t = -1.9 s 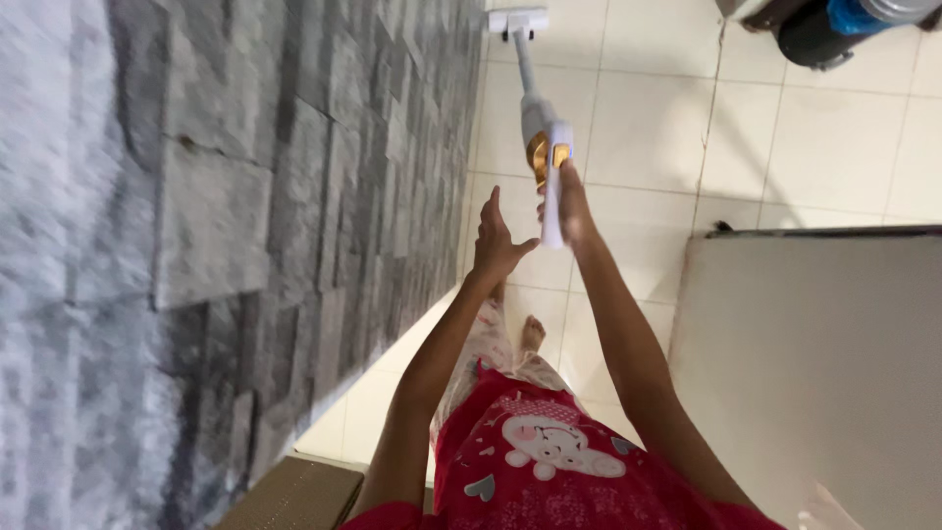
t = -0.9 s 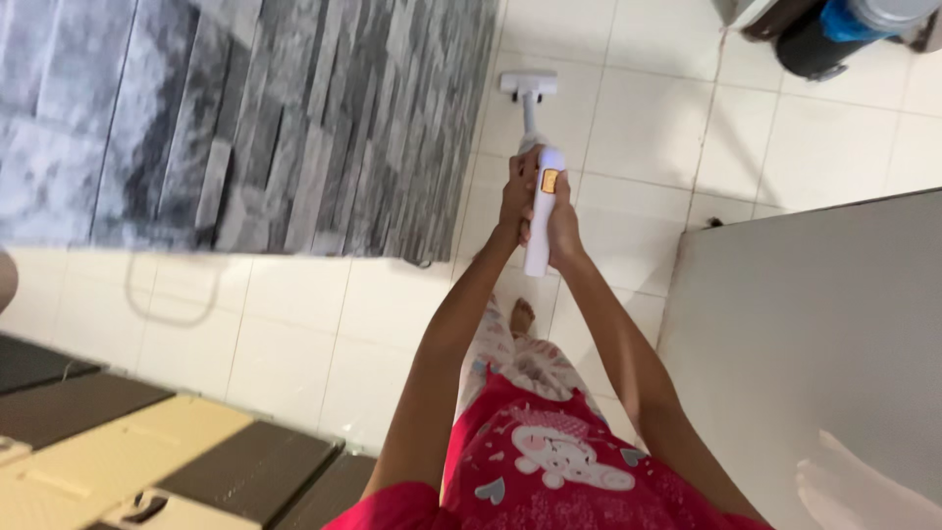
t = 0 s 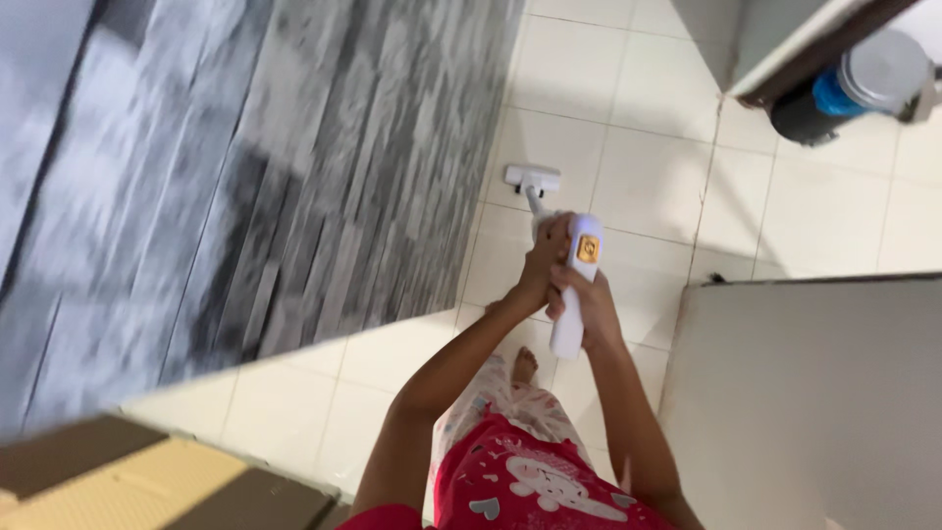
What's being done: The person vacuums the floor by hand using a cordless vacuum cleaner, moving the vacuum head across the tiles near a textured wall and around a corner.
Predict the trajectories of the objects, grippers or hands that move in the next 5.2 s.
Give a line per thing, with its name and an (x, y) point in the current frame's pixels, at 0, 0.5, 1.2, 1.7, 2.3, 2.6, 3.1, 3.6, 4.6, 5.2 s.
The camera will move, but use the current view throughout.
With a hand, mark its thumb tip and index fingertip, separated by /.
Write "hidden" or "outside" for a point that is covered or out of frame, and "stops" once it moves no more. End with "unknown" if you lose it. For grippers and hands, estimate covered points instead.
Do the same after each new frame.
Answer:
white and gold cordless stick vacuum: (556, 225) (569, 179) (638, 278) (669, 208) (671, 223) (696, 219) (765, 174) (729, 152) (762, 91) (684, 128)
left hand: (578, 255)/(569, 216) (582, 214)/(584, 182) (640, 328)/(650, 289) (665, 254)/(666, 223) (643, 272)/(657, 239) (663, 263)/(683, 243) (732, 212)/(754, 191) (674, 189)/(702, 169) (705, 124)/(738, 114) (620, 129)/(618, 134)
right hand: (558, 267)/(560, 253) (568, 226)/(570, 217) (623, 344)/(627, 335) (632, 273)/(639, 258) (616, 279)/(632, 266) (640, 277)/(647, 275) (717, 219)/(721, 218) (670, 156)/(682, 160) (715, 50)/(717, 64) (621, 129)/(611, 127)

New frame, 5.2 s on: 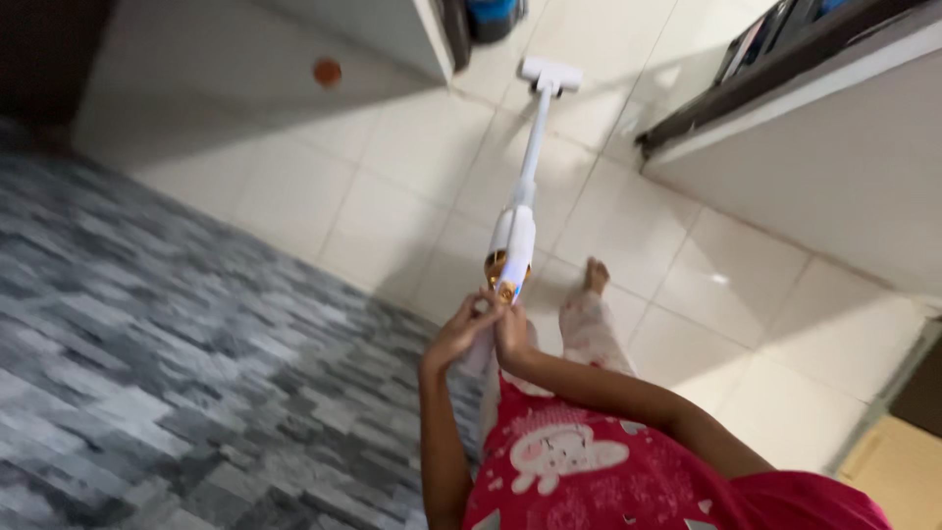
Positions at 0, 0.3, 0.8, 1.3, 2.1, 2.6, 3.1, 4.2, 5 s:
white and gold cordless stick vacuum: (515, 233) (503, 224) (590, 45) (542, 157) (625, 80) (668, 52) (501, 273) (489, 209) (488, 236)
left hand: (499, 307)/(494, 293) (473, 308)/(471, 284) (582, 97)/(594, 100) (515, 222)/(524, 247) (612, 132)/(617, 99) (660, 103)/(661, 79) (496, 350)/(479, 319) (557, 252)/(503, 238) (551, 287)/(502, 269)
right hand: (493, 294)/(482, 291) (507, 245)/(477, 265) (607, 53)/(582, 71) (557, 199)/(559, 134) (613, 144)/(625, 87) (657, 108)/(678, 58) (503, 309)/(501, 253) (524, 240)/(491, 211) (526, 258)/(484, 229)

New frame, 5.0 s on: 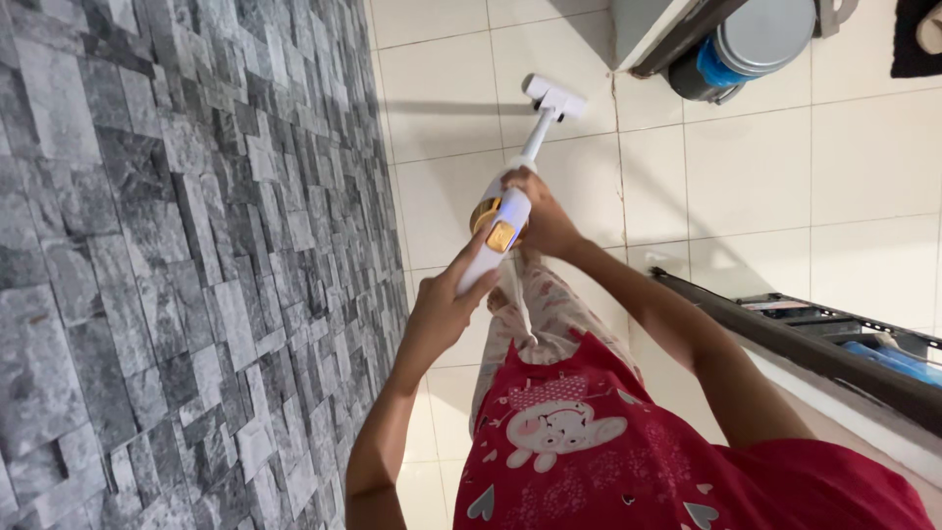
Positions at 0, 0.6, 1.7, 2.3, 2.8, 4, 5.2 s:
white and gold cordless stick vacuum: (503, 193) (565, 116) (648, 231) (662, 184) (682, 148) (671, 171) (654, 299)
left hand: (498, 273)/(486, 223) (569, 210)/(551, 168) (721, 343)/(682, 281) (736, 282)/(691, 221) (769, 241)/(723, 190) (753, 260)/(703, 211) (727, 407)/(689, 346)
right hand: (504, 237)/(506, 185) (564, 170)/(564, 114) (675, 238)/(667, 222) (697, 174)/(655, 189) (721, 146)/(690, 156) (689, 150)/(660, 161) (668, 271)/(634, 281)

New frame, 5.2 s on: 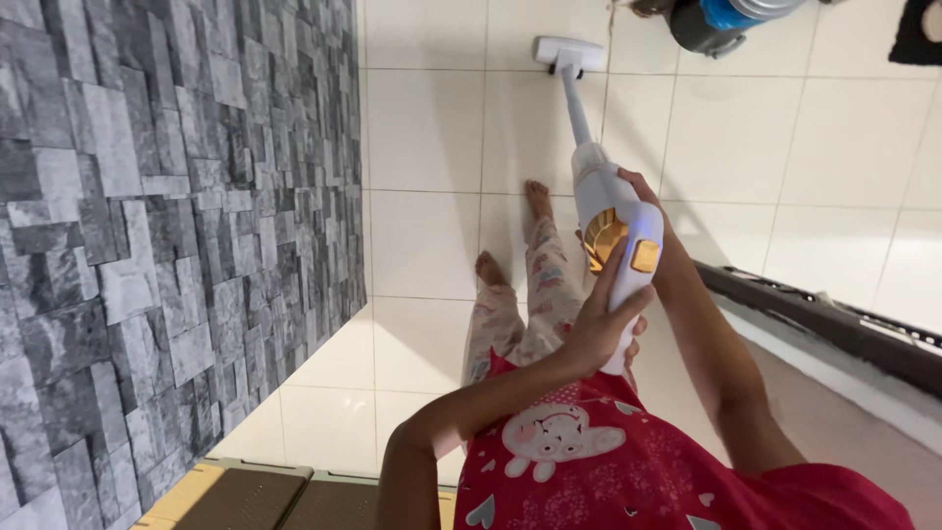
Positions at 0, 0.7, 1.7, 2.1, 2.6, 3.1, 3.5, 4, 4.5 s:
white and gold cordless stick vacuum: (601, 191) outside (502, 133) outside outside outside outside outside outside
left hand: (652, 292)/(626, 236) outside (512, 215)/(499, 171) outside outside outside outside outside outside
right hand: (621, 171)/(586, 186) (654, 111)/(627, 131) (532, 147)/(502, 157) (586, 108)/(572, 123) (611, 15)/(594, 33) (554, 57)/(539, 74) outside outside outside

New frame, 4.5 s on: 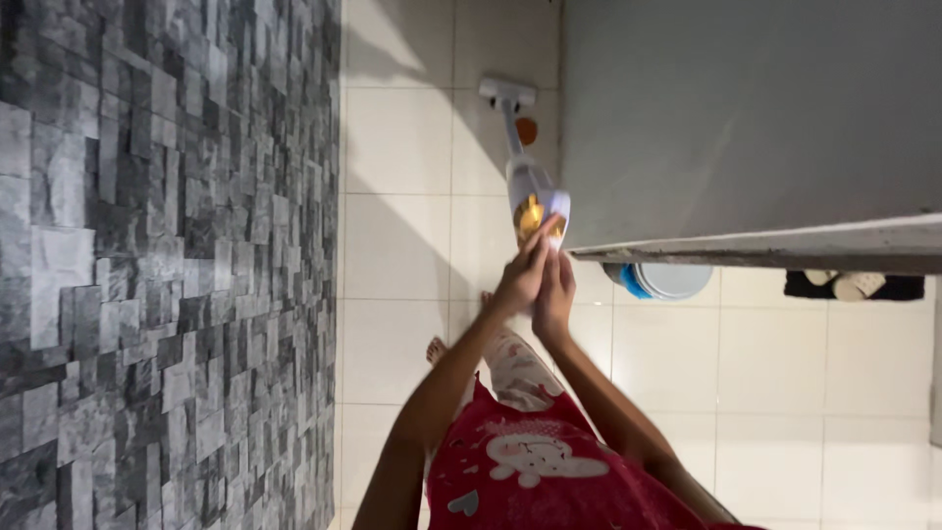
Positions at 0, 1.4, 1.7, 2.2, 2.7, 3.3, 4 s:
white and gold cordless stick vacuum: (528, 183) (562, 76) (551, 121) (542, 245) (509, 47) (502, 244) (444, 70)
left hand: (541, 236)/(553, 217) (534, 279)/(542, 263) (530, 284)/(532, 272) (564, 305)/(568, 307) (459, 294)/(458, 288) (486, 285)/(481, 275) (458, 299)/(458, 290)
right hand: (555, 258)/(543, 246) (586, 84)/(616, 58) (561, 146)/(593, 113) (558, 316)/(592, 273) (517, 65)/(544, 5) (530, 321)/(552, 268) (467, 72)/(489, 20)

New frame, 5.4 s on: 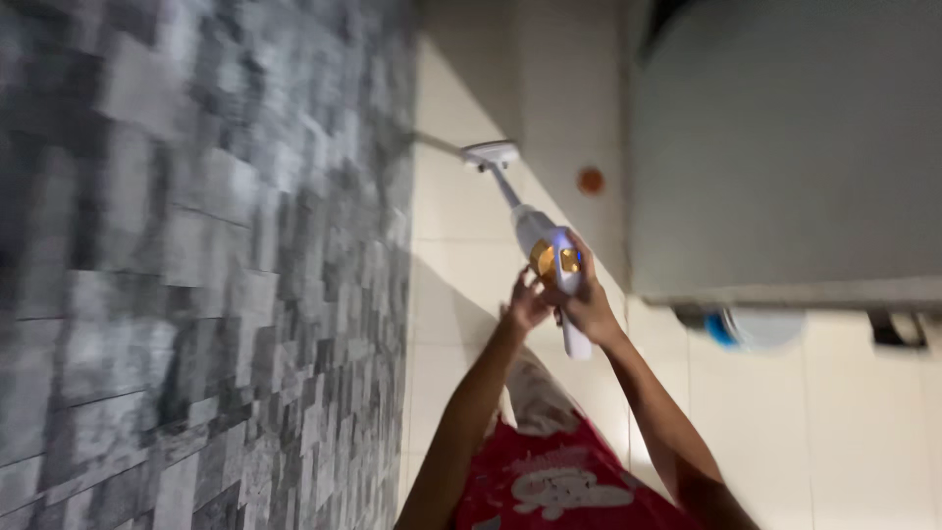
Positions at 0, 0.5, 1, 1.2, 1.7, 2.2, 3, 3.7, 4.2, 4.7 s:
white and gold cordless stick vacuum: (537, 234) (503, 100) (538, 268) (550, 307) (501, 198) (505, 207) (507, 246) (543, 198) (540, 207) (541, 162)
left hand: (532, 257)/(558, 258) (488, 233)/(493, 232) (523, 284)/(541, 287) (545, 315)/(568, 320) (500, 221)/(524, 212) (483, 220)/(527, 221) (496, 251)/(528, 261) (535, 214)/(562, 217) (539, 230)/(563, 242) (538, 185)/(563, 190)
right hand: (551, 296)/(572, 232) (515, 140)/(532, 91) (559, 341)/(574, 275) (567, 389)/(592, 325) (503, 247)/(522, 193) (508, 259)/(541, 217) (500, 293)/(490, 310) (557, 231)/(541, 253) (546, 248)/(538, 252) (529, 218)/(570, 184)

